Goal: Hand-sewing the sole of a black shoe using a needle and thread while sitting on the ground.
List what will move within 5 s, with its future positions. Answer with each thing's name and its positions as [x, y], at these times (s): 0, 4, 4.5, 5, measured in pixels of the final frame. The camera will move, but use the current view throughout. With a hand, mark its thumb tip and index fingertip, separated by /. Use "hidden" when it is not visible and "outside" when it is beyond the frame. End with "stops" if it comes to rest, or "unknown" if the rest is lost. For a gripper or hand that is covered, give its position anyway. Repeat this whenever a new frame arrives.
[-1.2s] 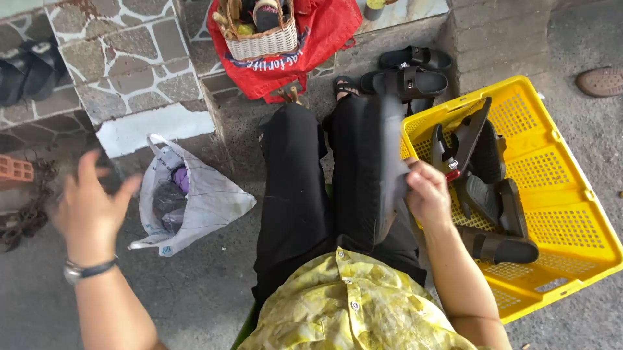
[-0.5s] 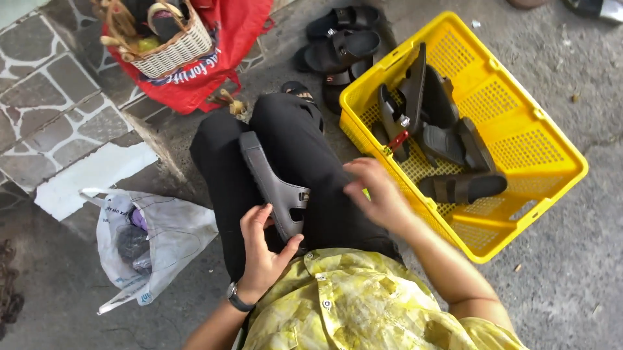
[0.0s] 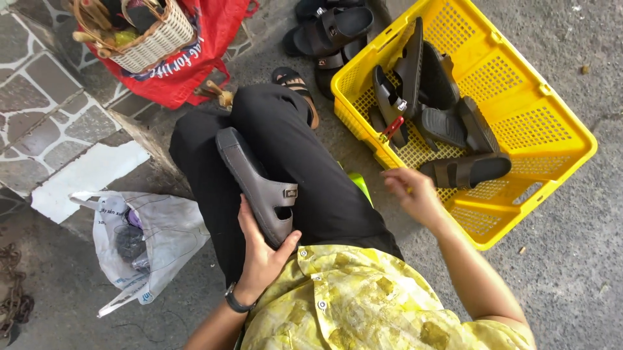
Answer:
wooden-handled sewing awl: hidden outside [297, 4] [264, 4]
right hand: [389, 184]/[383, 175] [283, 9]/outside [283, 16]/[290, 11] [257, 11]/[262, 14]

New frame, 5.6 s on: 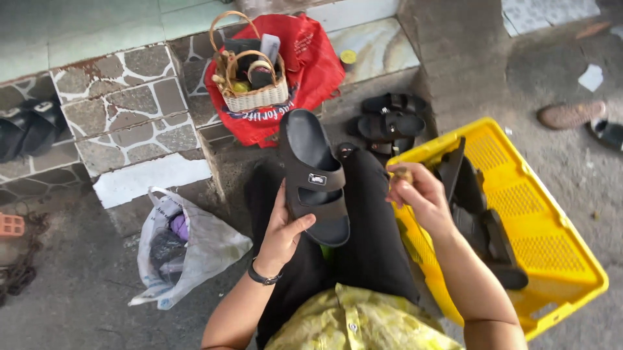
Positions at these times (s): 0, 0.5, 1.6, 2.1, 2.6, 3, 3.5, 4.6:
dark two-strap slide sandal: [313, 178] [301, 217] [281, 221] [277, 220] [279, 221] [279, 221] [280, 221] [303, 209]
wooden-handled sewing awl: [401, 175] [451, 238] [525, 311] [520, 313] [523, 318] [526, 313] [528, 318] [334, 233]
left hand: [311, 220]/[296, 174] [291, 261]/[279, 220] [277, 270]/[260, 231] [276, 267]/[258, 229] [277, 268]/[260, 229] [277, 268]/[259, 230] [278, 269]/[260, 231] [331, 271]/[304, 235]
right hand: [400, 184]/[392, 168] [450, 244]/[445, 232] [517, 310]/[525, 310] [519, 310]/[518, 308] [522, 312]/[530, 313] [525, 311]/[533, 303] [528, 323]/[527, 315] [310, 242]/[320, 226]

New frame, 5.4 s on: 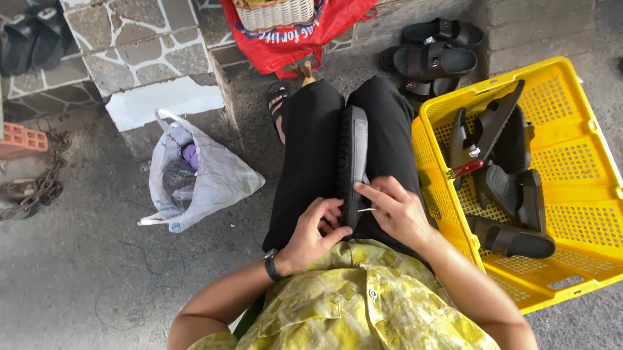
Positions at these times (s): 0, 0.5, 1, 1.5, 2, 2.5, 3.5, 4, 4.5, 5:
dark two-strap slide sandal: [352, 165] [351, 172] [349, 168] [345, 165] [346, 163] [340, 161] [342, 164] [343, 158] [337, 157] [338, 154]
wooden-handled sewing awl: [376, 209] [425, 226] [398, 215] [364, 202] [359, 198] [353, 197] stops
thin black thread: hidden [384, 200] [390, 200] hidden hidden hidden [378, 186] [377, 183] [373, 176] [372, 191]
left hand: [351, 230]/[341, 200] [327, 219]/[322, 190] [357, 230]/[345, 180] [356, 233]/[338, 173] [342, 215]/[338, 171] [340, 213]/[336, 166] [339, 214]/[330, 190] [346, 216]/[341, 171] [320, 204]/[330, 199] [346, 208]/[344, 179]
right hand: [373, 196]/[357, 186] [437, 229]/[435, 225] [467, 224]/[478, 193] [373, 209]/[355, 192] [370, 205]/[350, 191] [372, 201]/[348, 191] [359, 208]/[346, 190] [359, 207]/[343, 194] [354, 209]/[353, 192] [411, 211]/[376, 195]

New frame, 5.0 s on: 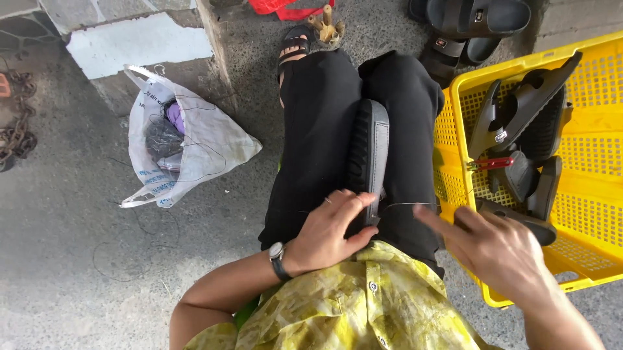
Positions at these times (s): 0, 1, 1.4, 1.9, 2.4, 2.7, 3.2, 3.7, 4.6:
dark two-strap slide sandal: [369, 163] [370, 169] [368, 169] [367, 170] [366, 171] [369, 176] [366, 177] stops
wooden-handled sewing awl: [378, 217] [387, 222] [386, 221] [388, 223] [565, 176] [402, 242] [391, 229] [378, 215] [377, 215]
thin black thread: [401, 204] [394, 208] [375, 221] [375, 221] [389, 216] [383, 229] [373, 224] hidden hidden
left hand: [371, 232]/[374, 201] [365, 236]/[357, 234] [364, 237]/[356, 235] [363, 238]/[355, 235] [361, 240]/[352, 212] [344, 222]/[347, 237] [356, 233]/[329, 209] [352, 226]/[350, 186] [357, 226]/[357, 191]
right hand: [445, 234]/[408, 214] [398, 225]/[388, 221] [399, 223]/[389, 219] [401, 226]/[393, 223] [527, 189]/[518, 175] [394, 240]/[383, 232] [378, 232]/[372, 223] [398, 219]/[368, 207] [392, 233]/[376, 205]

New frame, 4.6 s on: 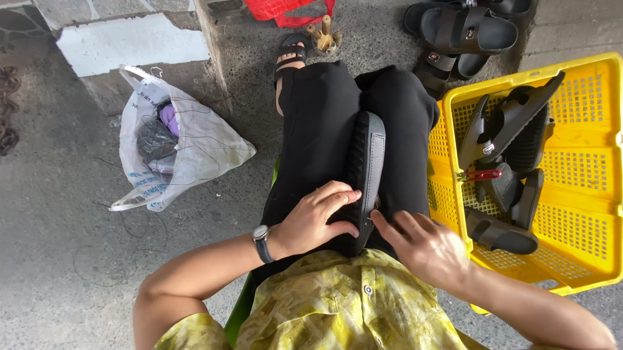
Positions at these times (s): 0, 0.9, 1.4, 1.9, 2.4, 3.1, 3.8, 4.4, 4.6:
wooden-handled sewing awl: [376, 220] [379, 236] [380, 246] [408, 246] [398, 239] [378, 218] [378, 220] [382, 230] [384, 234]
thin black thread: hidden hidden [414, 221] [413, 210] [410, 204] [415, 201] [416, 206] [416, 210] [417, 211]
left hand: [357, 230]/[359, 195] [370, 235]/[361, 212] [367, 248]/[365, 243] [340, 210]/[354, 225] [349, 230]/[319, 205] [358, 229]/[354, 200] [354, 238]/[356, 237] [367, 231]/[381, 198] [366, 234]/[369, 235]
right hand: [390, 238]/[376, 210] [422, 233]/[394, 212] [407, 251]/[394, 241] [390, 239]/[383, 234] [381, 234]/[371, 220] [399, 224]/[372, 211] [385, 230]/[375, 215] [444, 223]/[413, 212] [399, 244]/[384, 230]

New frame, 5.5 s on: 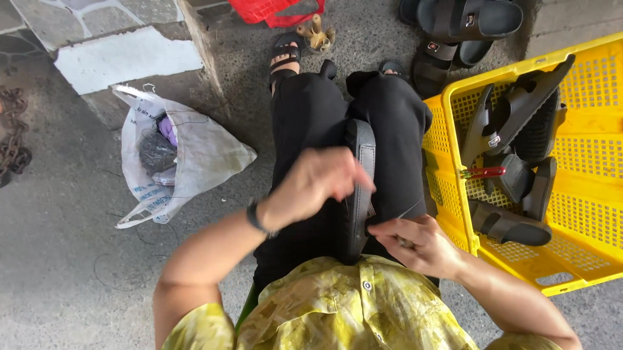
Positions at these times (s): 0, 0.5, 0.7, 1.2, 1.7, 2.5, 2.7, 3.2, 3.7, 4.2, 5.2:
dark two-strap slide sandal: [358, 191] [356, 184] [355, 184] [356, 183] [359, 184] [354, 184] [356, 185] [355, 184] [355, 181] [357, 185] [354, 178]
wooden-handled sewing awl: [403, 241] [378, 216] [372, 214] [371, 215] [369, 215] [374, 214] [373, 215] [369, 214] [368, 214] [364, 213] [375, 231]
thin black thread: [405, 211] [423, 207] [288, 168] hidden hidden hidden hidden hidden hidden hidden hidden
left hand: [349, 165]/[356, 187] [344, 212]/[346, 186] [350, 226]/[346, 194] [354, 224]/[351, 193] [346, 227]/[347, 222] [341, 219]/[338, 202] [343, 220]/[339, 204] [345, 221]/[337, 206] [346, 220]/[339, 203] [341, 218]/[332, 196] [356, 232]/[347, 234]
right hand: [381, 238]/[372, 233] [392, 220]/[364, 210] [392, 221]/[365, 210] [383, 224]/[364, 207] [376, 225]/[370, 210] [394, 219]/[365, 206] [394, 220]/[366, 206] [385, 220]/[364, 207] [384, 224]/[364, 206] [370, 221]/[360, 207] [397, 238]/[382, 229]

